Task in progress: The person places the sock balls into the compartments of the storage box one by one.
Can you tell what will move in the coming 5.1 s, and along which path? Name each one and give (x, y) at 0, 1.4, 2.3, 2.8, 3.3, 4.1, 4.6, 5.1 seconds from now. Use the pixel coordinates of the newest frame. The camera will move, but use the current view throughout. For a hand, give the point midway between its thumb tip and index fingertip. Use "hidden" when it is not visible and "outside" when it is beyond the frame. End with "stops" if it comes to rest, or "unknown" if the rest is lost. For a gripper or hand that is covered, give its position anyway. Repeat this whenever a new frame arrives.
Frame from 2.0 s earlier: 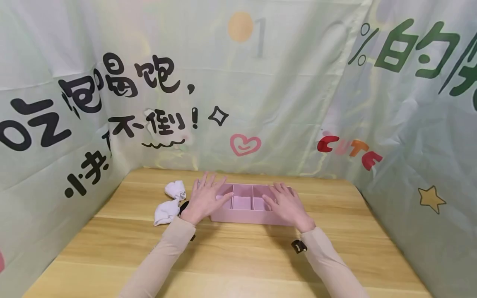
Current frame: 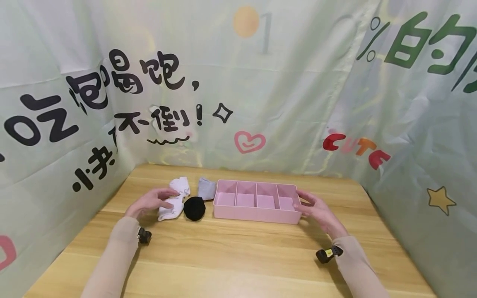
white sock ball: (171, 208) (173, 201) (184, 185) (195, 184) (207, 184) (222, 190) (225, 197) (225, 197)
left hand: (178, 202) (175, 195) (186, 182) (198, 178) (211, 179) (226, 184) (230, 185) (221, 180)

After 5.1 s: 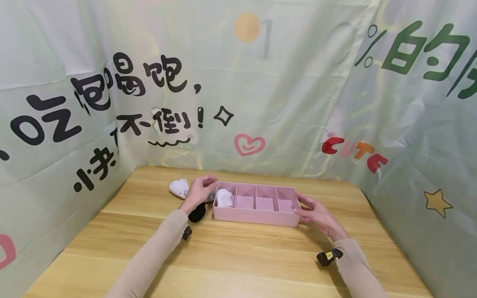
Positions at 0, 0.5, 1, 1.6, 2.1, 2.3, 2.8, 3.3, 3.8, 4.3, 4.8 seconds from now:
black sock ball: (197, 213) (197, 213) (197, 213) (197, 213) (195, 210) (196, 210) (194, 211) (194, 204) (198, 194) (206, 191) (214, 188)
left hand: (222, 182) (209, 184) (199, 191) (202, 202) (204, 205) (204, 206) (201, 206) (201, 198) (204, 189) (211, 184) (218, 181)

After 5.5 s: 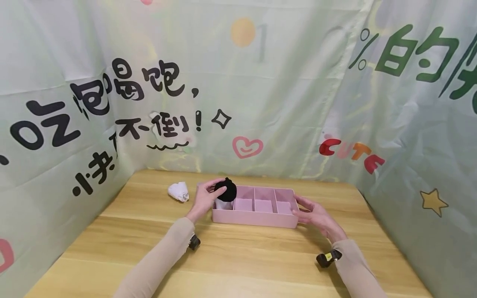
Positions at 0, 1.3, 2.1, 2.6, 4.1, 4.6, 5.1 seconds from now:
black sock ball: (226, 190) (243, 197) (243, 202) stops
left hand: (229, 184) (248, 191) (243, 189) (237, 186) (192, 179) (180, 177) (181, 182)

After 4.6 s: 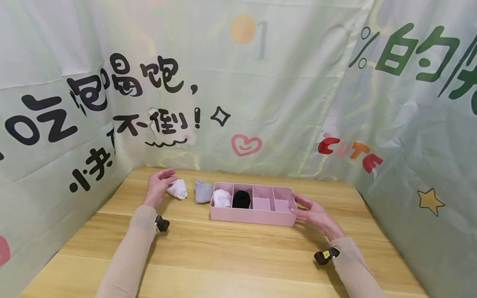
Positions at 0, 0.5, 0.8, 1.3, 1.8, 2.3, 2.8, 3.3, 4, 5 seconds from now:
white sock ball: (177, 189) (177, 189) (178, 189) (178, 190) (179, 193) (184, 188) (193, 178) (206, 177) (224, 185) (245, 188)
left hand: (178, 174) (180, 179) (182, 182) (183, 186) (184, 189) (188, 183) (198, 171) (212, 171) (233, 180) (254, 188)

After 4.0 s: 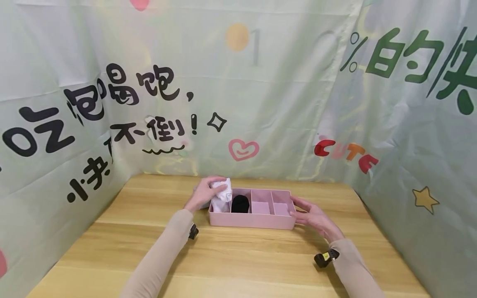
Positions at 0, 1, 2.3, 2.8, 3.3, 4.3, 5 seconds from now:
white sock ball: (222, 190) (243, 192) (259, 204) stops
left hand: (230, 184) (252, 191) (270, 203) (256, 194) (242, 189) (213, 183) (205, 189)

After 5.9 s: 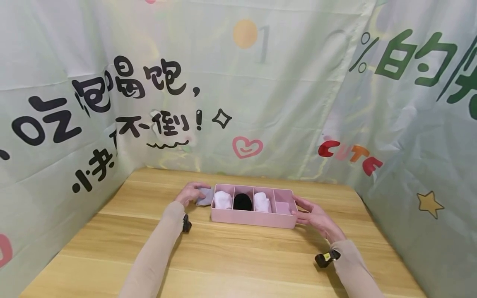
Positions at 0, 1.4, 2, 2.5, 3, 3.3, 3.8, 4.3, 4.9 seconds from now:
gray sock ball: (204, 196) (213, 178) (230, 179) (246, 184) (260, 189) (265, 190) (274, 193) (282, 199) (282, 201)
left hand: (210, 194) (217, 175) (234, 177) (252, 183) (266, 188) (271, 190) (279, 192) (288, 196) (287, 198)

